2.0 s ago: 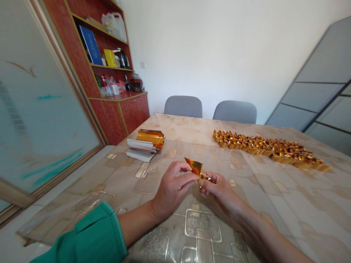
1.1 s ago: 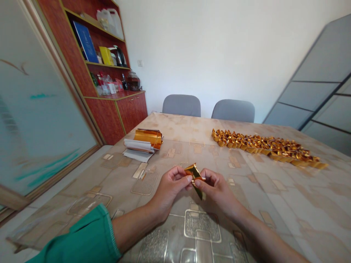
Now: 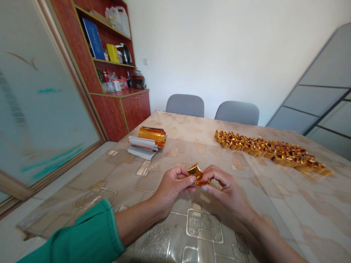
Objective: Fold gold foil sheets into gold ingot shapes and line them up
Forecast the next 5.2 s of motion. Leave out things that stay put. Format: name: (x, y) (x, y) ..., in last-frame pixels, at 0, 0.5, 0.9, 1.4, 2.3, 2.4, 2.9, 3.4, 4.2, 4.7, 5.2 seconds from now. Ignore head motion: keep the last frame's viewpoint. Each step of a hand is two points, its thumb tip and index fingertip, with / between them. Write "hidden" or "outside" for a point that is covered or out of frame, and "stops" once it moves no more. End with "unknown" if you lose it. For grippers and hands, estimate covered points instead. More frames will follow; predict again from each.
folded gold foil piece: (197, 175) (196, 174) (196, 175) (195, 171) (198, 176) (198, 176) (198, 179) (198, 175) (200, 181) (199, 177) (201, 177)
left hand: (198, 177)/(190, 178) (200, 178)/(190, 178) (201, 180)/(191, 180) (195, 172)/(188, 173) (202, 183)/(194, 182) (202, 182)/(194, 182) (204, 186)/(196, 185) (202, 181)/(196, 181) (204, 186)/(202, 181) (201, 181)/(197, 179) (198, 179)/(194, 178)
right hand: (202, 185)/(201, 186) (203, 179)/(204, 185) (202, 178)/(204, 182) (205, 180)/(204, 166) (203, 179)/(207, 185) (204, 180)/(208, 186) (201, 184)/(201, 188) (203, 178)/(206, 182) (203, 183)/(204, 186) (199, 184)/(200, 184) (199, 183)/(203, 183)

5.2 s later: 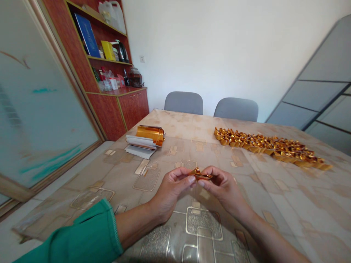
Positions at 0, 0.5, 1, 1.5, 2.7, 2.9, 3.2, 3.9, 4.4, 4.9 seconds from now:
folded gold foil piece: (200, 175) (197, 173) (198, 175) (200, 183) (197, 176) (199, 173) (197, 174) (196, 174) (197, 169) (199, 172)
left hand: (197, 177)/(193, 176) (197, 176)/(192, 173) (197, 177)/(192, 176) (203, 186)/(199, 186) (197, 177)/(191, 177) (198, 176)/(194, 174) (197, 176)/(191, 175) (196, 176)/(191, 175) (194, 171)/(190, 168) (195, 174)/(191, 174)
right hand: (198, 181)/(201, 181) (197, 181)/(199, 184) (198, 184)/(201, 187) (199, 179)/(202, 183) (196, 183)/(197, 188) (198, 183)/(197, 184) (201, 177)/(201, 182) (200, 177)/(200, 184) (200, 175)/(204, 181) (196, 177)/(203, 182)

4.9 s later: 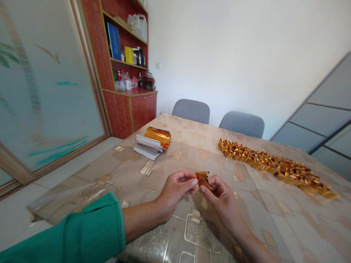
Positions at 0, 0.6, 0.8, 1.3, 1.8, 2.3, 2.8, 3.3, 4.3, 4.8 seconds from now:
folded gold foil piece: (203, 180) (206, 189) (206, 192) (207, 195) (206, 198) (201, 181) (203, 179) (203, 180) (203, 180) (202, 183)
left hand: (200, 181)/(196, 181) (202, 187)/(197, 188) (205, 190)/(204, 192) (204, 192)/(206, 195) (205, 195)/(205, 196) (198, 179)/(196, 171) (203, 183)/(200, 181) (203, 185)/(200, 181) (201, 180)/(197, 179) (204, 186)/(198, 182)
right hand: (201, 184)/(206, 191) (210, 183)/(201, 185) (210, 189)/(201, 192) (211, 195)/(205, 194) (210, 191)/(206, 195) (202, 197)/(200, 175) (206, 182)/(206, 188) (207, 182)/(210, 187) (206, 186)/(208, 188) (200, 190)/(209, 193)

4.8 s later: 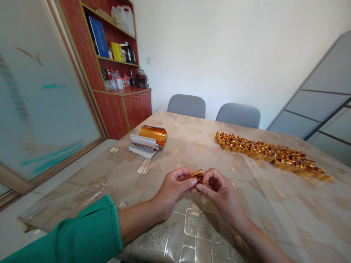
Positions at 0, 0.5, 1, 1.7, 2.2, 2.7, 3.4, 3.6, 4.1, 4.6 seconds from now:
left hand: (200, 181)/(195, 177) (197, 173)/(197, 176) (204, 186)/(197, 191) (202, 182)/(196, 186) (202, 183)/(197, 189) (197, 177)/(194, 175) (195, 178)/(193, 177) (196, 177)/(193, 177) (197, 178)/(192, 179) (202, 176)/(195, 176)
right hand: (197, 184)/(206, 186) (202, 178)/(207, 186) (201, 180)/(205, 186) (202, 177)/(203, 185) (203, 176)/(206, 185) (204, 175)/(208, 182) (201, 178)/(204, 184) (201, 178)/(204, 183) (199, 179)/(203, 185) (202, 177)/(207, 182)

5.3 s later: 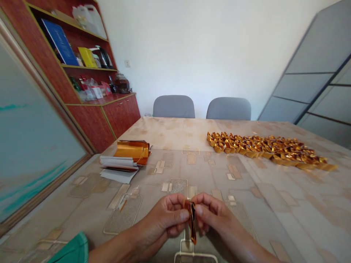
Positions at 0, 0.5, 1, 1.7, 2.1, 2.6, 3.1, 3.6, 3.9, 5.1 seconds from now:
folded gold foil piece: (191, 218) (192, 227) (193, 230) (194, 226) (193, 219) (188, 216) (187, 217) (187, 216) (188, 216) (187, 212)
left hand: (190, 214)/(188, 212) (198, 220)/(200, 229) (196, 228)/(196, 230) (194, 221)/(202, 230) (192, 216)/(198, 213) (191, 213)/(188, 206) (191, 208)/(187, 207) (192, 220)/(191, 208) (191, 223)/(191, 208) (190, 211)/(191, 205)
right hand: (195, 206)/(190, 212) (199, 213)/(199, 229) unknown

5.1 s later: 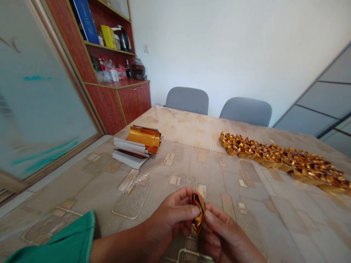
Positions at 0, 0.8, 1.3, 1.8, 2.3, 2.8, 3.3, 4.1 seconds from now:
folded gold foil piece: (198, 212) (197, 217) (204, 221) (205, 223) (203, 217) (199, 213) (204, 200) (203, 202)
left hand: (202, 212)/(201, 205) (203, 213)/(202, 211) (201, 208)/(202, 210) (201, 208)/(203, 212) (200, 206)/(203, 206) (200, 201)/(200, 204) (204, 215)/(210, 209) (203, 211)/(205, 212)
right hand: (208, 214)/(198, 215) (204, 218)/(197, 233) (199, 218)/(197, 232) (202, 213)/(195, 229) (214, 203)/(203, 239) (212, 215)/(206, 193) (210, 209)/(208, 202) (207, 210)/(212, 219)

